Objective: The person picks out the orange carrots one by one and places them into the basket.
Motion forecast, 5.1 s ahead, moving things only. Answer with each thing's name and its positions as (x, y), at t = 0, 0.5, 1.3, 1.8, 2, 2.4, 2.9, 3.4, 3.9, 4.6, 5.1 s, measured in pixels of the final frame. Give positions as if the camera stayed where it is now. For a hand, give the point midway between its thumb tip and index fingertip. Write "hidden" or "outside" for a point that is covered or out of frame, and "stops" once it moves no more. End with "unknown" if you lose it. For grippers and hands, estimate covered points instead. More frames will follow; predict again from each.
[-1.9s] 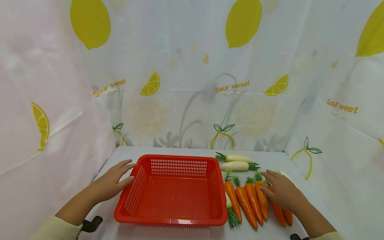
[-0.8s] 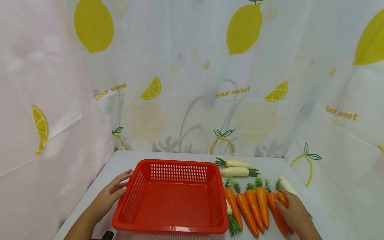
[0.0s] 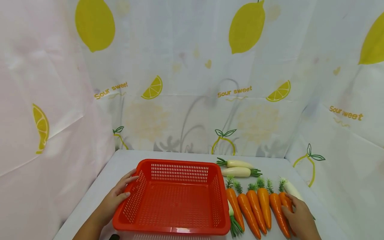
orange toy carrot: (289, 209) (288, 209) (288, 210) (287, 208) (286, 206) (282, 202) (271, 201) (257, 199) (250, 196) (232, 191) (225, 190)
right hand: (280, 200) (282, 205) (284, 205) (284, 201) (284, 199) (280, 193) (268, 191) (253, 188) (247, 186) (230, 182) (222, 180)

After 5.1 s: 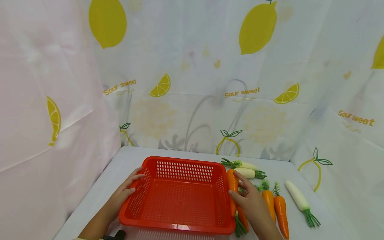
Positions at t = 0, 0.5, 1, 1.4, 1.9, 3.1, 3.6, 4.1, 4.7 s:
orange toy carrot: (233, 190) (224, 187) (214, 181) (202, 176) (194, 171) (172, 175) (166, 179) (160, 183) (156, 189)
right hand: (228, 181) (217, 180) (208, 174) (196, 165) (189, 160) (166, 167) (160, 172) (155, 176) (148, 182)

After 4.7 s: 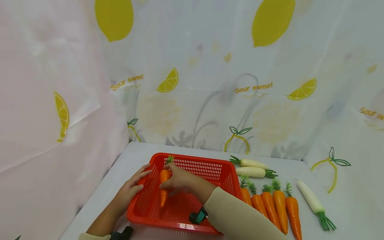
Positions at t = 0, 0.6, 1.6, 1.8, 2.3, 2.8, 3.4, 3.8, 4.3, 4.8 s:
orange toy carrot: (164, 187) (162, 191) (159, 194) stops
right hand: (156, 179) (154, 182) (155, 185) (155, 185) (153, 184) (154, 182) (159, 176) (167, 174) (187, 170) (204, 173)

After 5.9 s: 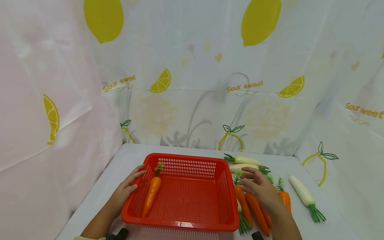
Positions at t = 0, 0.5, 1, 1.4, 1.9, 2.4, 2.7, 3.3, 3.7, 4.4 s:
right hand: (239, 173) (246, 179) (254, 182) (264, 188) (273, 190) (280, 194) (282, 195) (281, 203) stops

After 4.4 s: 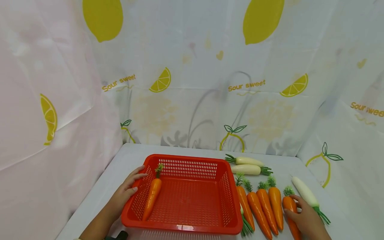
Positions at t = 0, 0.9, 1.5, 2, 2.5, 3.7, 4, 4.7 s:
orange toy carrot: (292, 215) (289, 214) (286, 212) (282, 210) (276, 207) (263, 200) (260, 197) (248, 183)
right hand: (284, 207) (282, 200) (281, 196) (277, 194) (273, 191) (258, 184) (256, 181) (245, 168)

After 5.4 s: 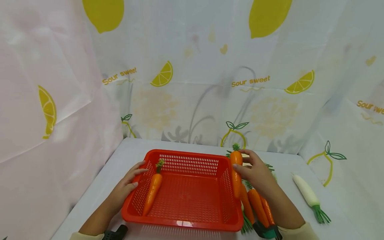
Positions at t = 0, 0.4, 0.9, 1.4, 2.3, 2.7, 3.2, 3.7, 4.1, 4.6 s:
orange toy carrot: (236, 173) (230, 170) (220, 171) (211, 173) (199, 173) (195, 175) (186, 181) (178, 183) (175, 187) (171, 189)
right hand: (232, 158) (224, 156) (214, 157) (204, 158) (192, 159) (188, 161) (180, 167) (172, 169) (168, 174) (165, 177)

